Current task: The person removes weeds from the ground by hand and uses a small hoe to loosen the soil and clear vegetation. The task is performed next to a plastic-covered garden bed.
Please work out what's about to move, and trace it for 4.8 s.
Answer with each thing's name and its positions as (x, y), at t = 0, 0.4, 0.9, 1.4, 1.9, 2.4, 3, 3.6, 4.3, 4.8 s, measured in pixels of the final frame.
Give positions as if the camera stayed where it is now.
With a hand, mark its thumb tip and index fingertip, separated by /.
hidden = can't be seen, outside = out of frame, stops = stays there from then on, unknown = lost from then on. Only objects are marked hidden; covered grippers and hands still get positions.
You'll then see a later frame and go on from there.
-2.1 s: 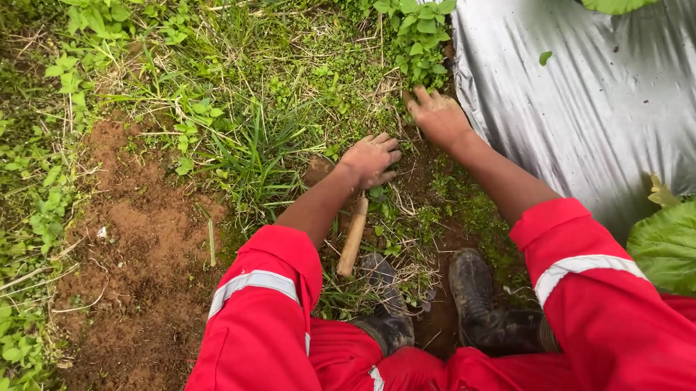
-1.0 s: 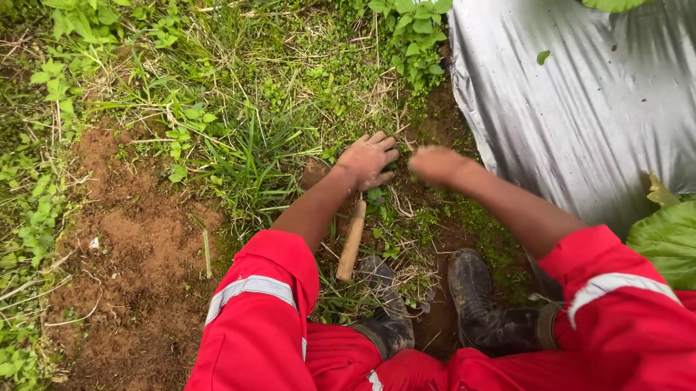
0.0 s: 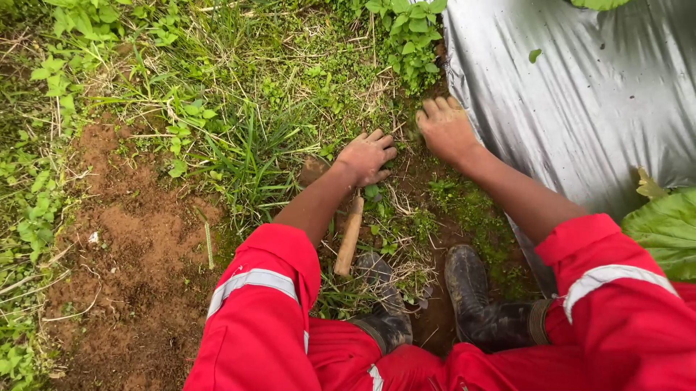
left hand: (388, 175)/(391, 156) (389, 177)/(391, 158) (390, 172)/(386, 154) (395, 187)/(381, 181) (367, 135)/(364, 122) (361, 136)/(363, 118) (352, 135)/(358, 122) (348, 125)/(355, 106) (350, 117)/(356, 104) (343, 107)/(348, 107)
right hand: (424, 124)/(424, 118) (431, 117)/(427, 110) (394, 146)/(394, 129) (420, 200)/(431, 185) (383, 169)/(392, 140) (387, 180)/(400, 170) (396, 143)/(400, 139) (378, 190)/(380, 190) (379, 142)/(380, 130) (369, 139)/(368, 115)

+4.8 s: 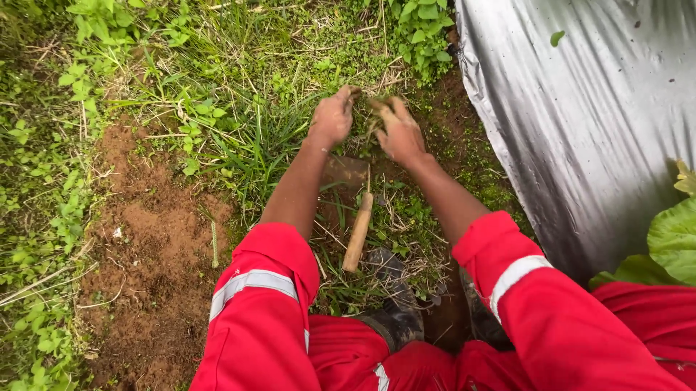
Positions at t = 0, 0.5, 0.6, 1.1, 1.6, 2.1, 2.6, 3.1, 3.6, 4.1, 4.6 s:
long dry grass stalk: (384, 41) (380, 55) (381, 71) (368, 69) (381, 83) (358, 37) (404, 146) (388, 176) hidden hidden hidden
clump of dry grass: (385, 84) (385, 84) (385, 84) (385, 84) (385, 84) (385, 84) (385, 84) (385, 84) (379, 85) (373, 79) (381, 122)
right hand: (379, 132)/(377, 107) (386, 123)/(378, 117) (390, 149)/(384, 145) (376, 150)/(379, 138) (406, 158)/(408, 156) (389, 116)/(387, 105) (420, 203)/(419, 191) (386, 131)/(379, 115) (383, 100)/(388, 86) (374, 84)/(375, 69) (396, 149)/(401, 150)

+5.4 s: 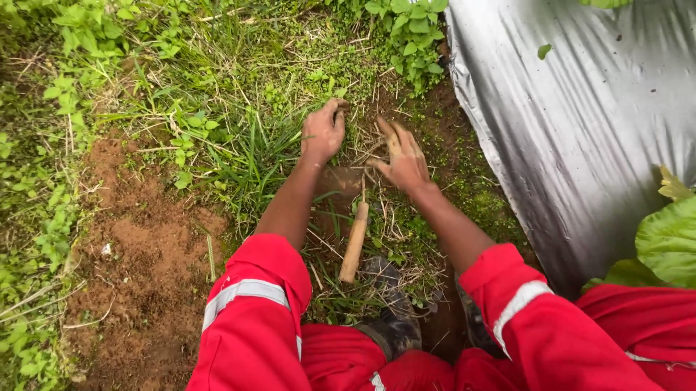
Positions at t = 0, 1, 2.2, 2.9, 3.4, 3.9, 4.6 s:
small leafy weed sprig: hidden hidden hidden (419, 78) (420, 73) (415, 122) hidden
left hand: (339, 115)/(347, 108) (344, 118)/(350, 109) (344, 117)/(349, 112) (342, 120)/(349, 111) (343, 119)/(350, 108) (352, 112)/(351, 108) (435, 52)/(430, 81)
right hand: (364, 157)/(382, 128) (391, 128)/(393, 129) (411, 127)/(398, 147) (435, 80)/(443, 87) (422, 69)/(429, 48) (422, 118)/(421, 120) (402, 186)/(410, 179)

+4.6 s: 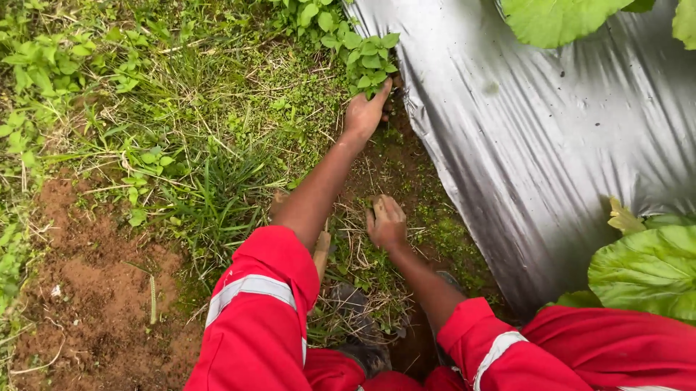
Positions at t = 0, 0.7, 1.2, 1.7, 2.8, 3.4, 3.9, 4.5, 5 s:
left hand: (391, 87)/(391, 111) (379, 115)/(380, 125) (385, 114)/(379, 120) (395, 119)/(381, 113) (358, 103)/(360, 107) (387, 91)/(384, 111) (381, 102)/(376, 110) (367, 98)/(374, 103) (363, 92)/(357, 96)

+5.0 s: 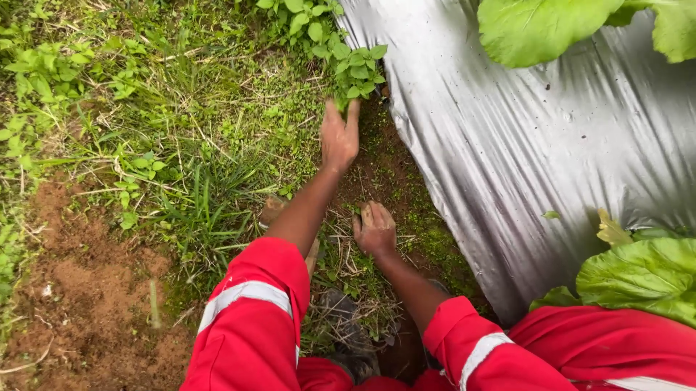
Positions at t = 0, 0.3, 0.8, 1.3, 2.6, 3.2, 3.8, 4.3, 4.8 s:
handful of green weeds: hidden (350, 105) (341, 108) (353, 112) (344, 138) (354, 128) (352, 131) (355, 128) (350, 140)
left hand: (351, 103)/(346, 107) (355, 108)/(351, 103) (355, 106)/(333, 102) (351, 120)/(354, 113) (340, 148)/(340, 127) (350, 131)/(358, 122) (361, 128)/(357, 121) (343, 134)/(356, 123) (351, 139)/(347, 127)

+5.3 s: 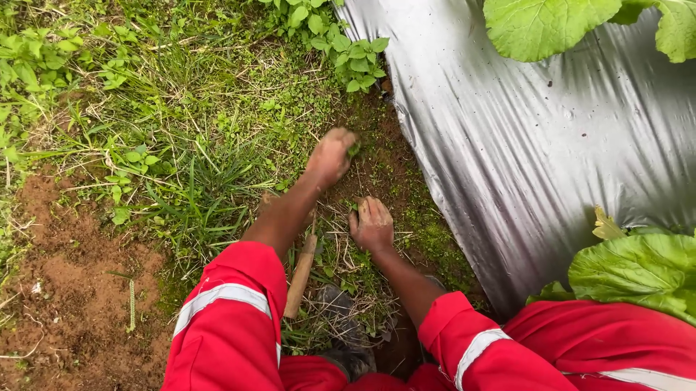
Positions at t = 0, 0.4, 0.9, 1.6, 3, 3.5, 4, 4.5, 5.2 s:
handful of green weeds: (352, 149) (344, 132) (348, 166) (345, 167) (359, 246) (345, 230) stops
left hand: (351, 158)/(356, 149) (351, 128)/(349, 119) (343, 159)/(353, 159) (345, 157)/(350, 157) (366, 265)/(366, 244) (330, 192)/(330, 174) (315, 188)/(318, 185) (310, 188)/(317, 188) (334, 198)/(332, 194)
right hand: (355, 210)/(357, 203) (357, 211)/(359, 204) (356, 211)/(360, 203) (357, 211)/(361, 206) (326, 173)/(314, 152) (355, 230)/(354, 223) (342, 231)/(348, 226) (348, 190)/(354, 187) (363, 235)/(360, 231)

